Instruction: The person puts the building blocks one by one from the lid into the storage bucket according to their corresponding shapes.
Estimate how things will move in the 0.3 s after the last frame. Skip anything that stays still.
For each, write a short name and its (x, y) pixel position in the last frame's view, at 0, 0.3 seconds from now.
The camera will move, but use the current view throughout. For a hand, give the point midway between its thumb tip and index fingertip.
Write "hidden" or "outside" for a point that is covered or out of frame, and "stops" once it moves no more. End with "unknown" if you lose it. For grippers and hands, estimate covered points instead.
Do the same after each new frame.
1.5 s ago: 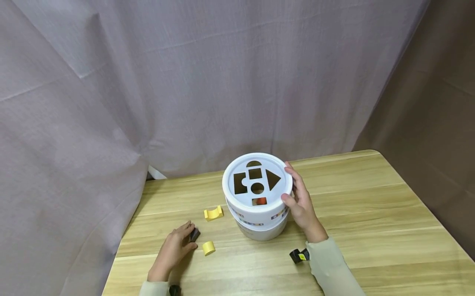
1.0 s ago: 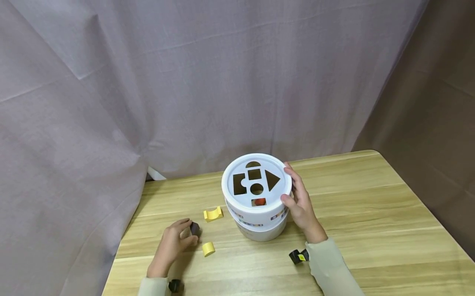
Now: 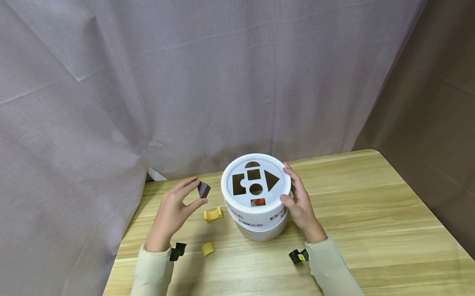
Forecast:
dark purple triangular block: (203, 190) (212, 183)
left hand: (212, 191) (221, 185)

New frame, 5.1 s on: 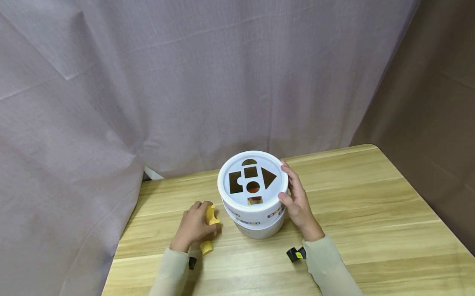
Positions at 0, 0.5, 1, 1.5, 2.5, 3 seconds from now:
yellow arch block: (212, 216) (219, 216) (218, 217) (211, 212) (203, 177) (225, 174)
left hand: (224, 215) (226, 219) (228, 219) (222, 214) (214, 179) (235, 177)

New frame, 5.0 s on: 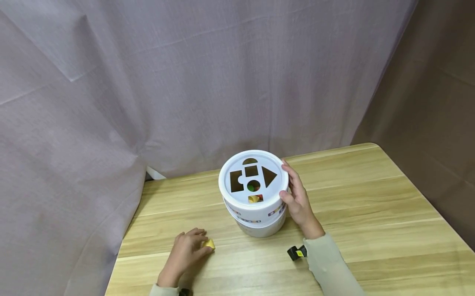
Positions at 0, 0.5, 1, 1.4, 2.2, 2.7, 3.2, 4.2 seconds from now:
yellow half-cylinder block: (210, 245) (206, 243) (207, 246) (209, 243) (208, 235) (208, 229) (195, 204) (210, 168)
left hand: (219, 243) (218, 242) (217, 246) (217, 238) (217, 232) (215, 228) (207, 203) (220, 168)

